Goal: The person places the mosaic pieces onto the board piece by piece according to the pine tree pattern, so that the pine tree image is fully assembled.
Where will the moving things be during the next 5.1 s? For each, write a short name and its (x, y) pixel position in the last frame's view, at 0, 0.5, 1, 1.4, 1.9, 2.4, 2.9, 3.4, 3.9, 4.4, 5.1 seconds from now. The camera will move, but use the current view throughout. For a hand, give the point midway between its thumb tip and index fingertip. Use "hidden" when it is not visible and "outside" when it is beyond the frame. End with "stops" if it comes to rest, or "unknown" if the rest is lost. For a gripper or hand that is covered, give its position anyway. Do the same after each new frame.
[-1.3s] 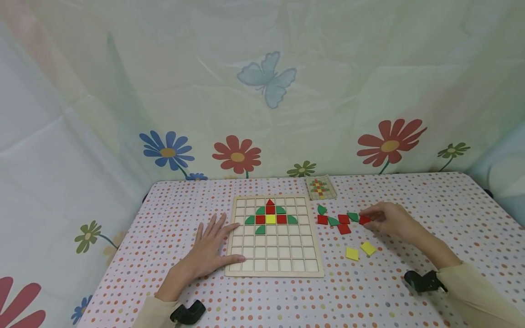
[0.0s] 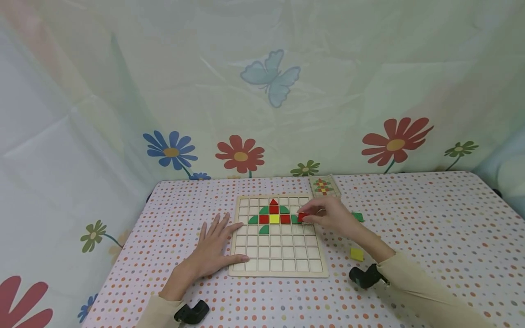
red square mosaic piece: (303, 218) (277, 226) (274, 229) stops
green quarter-circle mosaic piece: (358, 217) (358, 217) (358, 217) (358, 217) (358, 217) (358, 217) (358, 216) (357, 215) (357, 212) (357, 212) (326, 214)
right hand: (314, 216) (288, 224) (284, 227) (284, 227) (284, 228) (289, 235) (347, 222) (367, 218) (367, 216) (367, 215) (335, 218)

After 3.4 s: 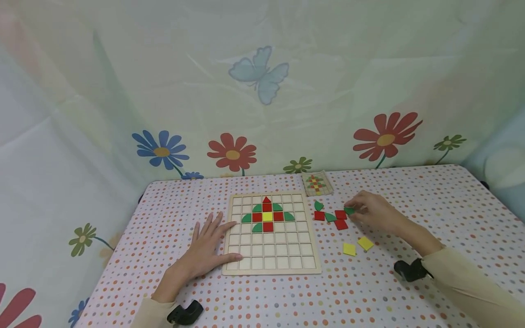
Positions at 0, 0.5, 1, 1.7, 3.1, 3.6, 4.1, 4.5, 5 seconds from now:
green quarter-circle mosaic piece: (349, 210) (349, 208) (350, 208) (318, 211) (278, 226) stops
right hand: (360, 214) (359, 212) (360, 211) (328, 215) (287, 226) (288, 225) (287, 225) (289, 229) (324, 220)

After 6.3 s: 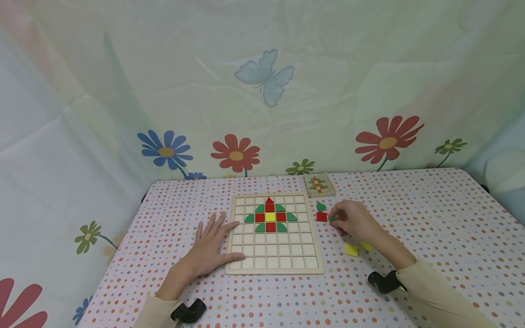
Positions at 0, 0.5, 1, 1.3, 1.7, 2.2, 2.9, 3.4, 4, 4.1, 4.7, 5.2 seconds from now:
green quarter-circle mosaic piece: (334, 219) (312, 221) (281, 228) (268, 229) (255, 233) (248, 238) stops
right hand: (342, 223) (319, 227) (290, 232) (278, 233) (264, 234) (256, 234) (259, 237) (258, 239) (280, 247) (302, 243) (352, 232) (355, 228)

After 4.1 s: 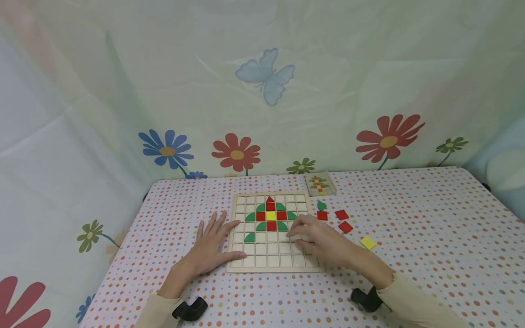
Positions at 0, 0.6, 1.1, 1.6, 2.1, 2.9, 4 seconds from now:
red square mosaic piece: (345, 227) (344, 226) (345, 226) (349, 226) (304, 224) (261, 235) (261, 237)
right hand: (303, 242) (352, 230) (355, 227) (357, 229) (313, 227) (271, 233) (270, 234)

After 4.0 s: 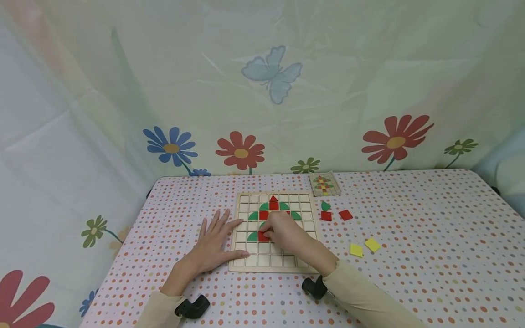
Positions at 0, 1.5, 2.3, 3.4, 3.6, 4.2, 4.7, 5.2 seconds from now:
yellow square mosaic piece: (356, 250) (360, 252) (364, 252) (276, 234) stops
right hand: (273, 234) (362, 254) (369, 254) (285, 235) (284, 235) (284, 236) (284, 235) (287, 239)

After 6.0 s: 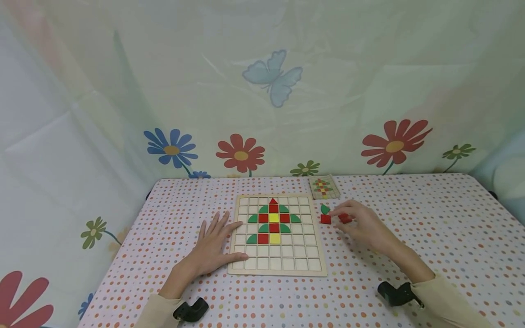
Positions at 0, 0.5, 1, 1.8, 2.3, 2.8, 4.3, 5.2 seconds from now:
red square mosaic piece: (345, 218) (345, 219) (345, 218) (349, 219) (323, 219) (291, 235) (287, 240) (286, 238)
right hand: (344, 222) (353, 221) (353, 221) (357, 223) (330, 223) (301, 234) (296, 237) (334, 207)

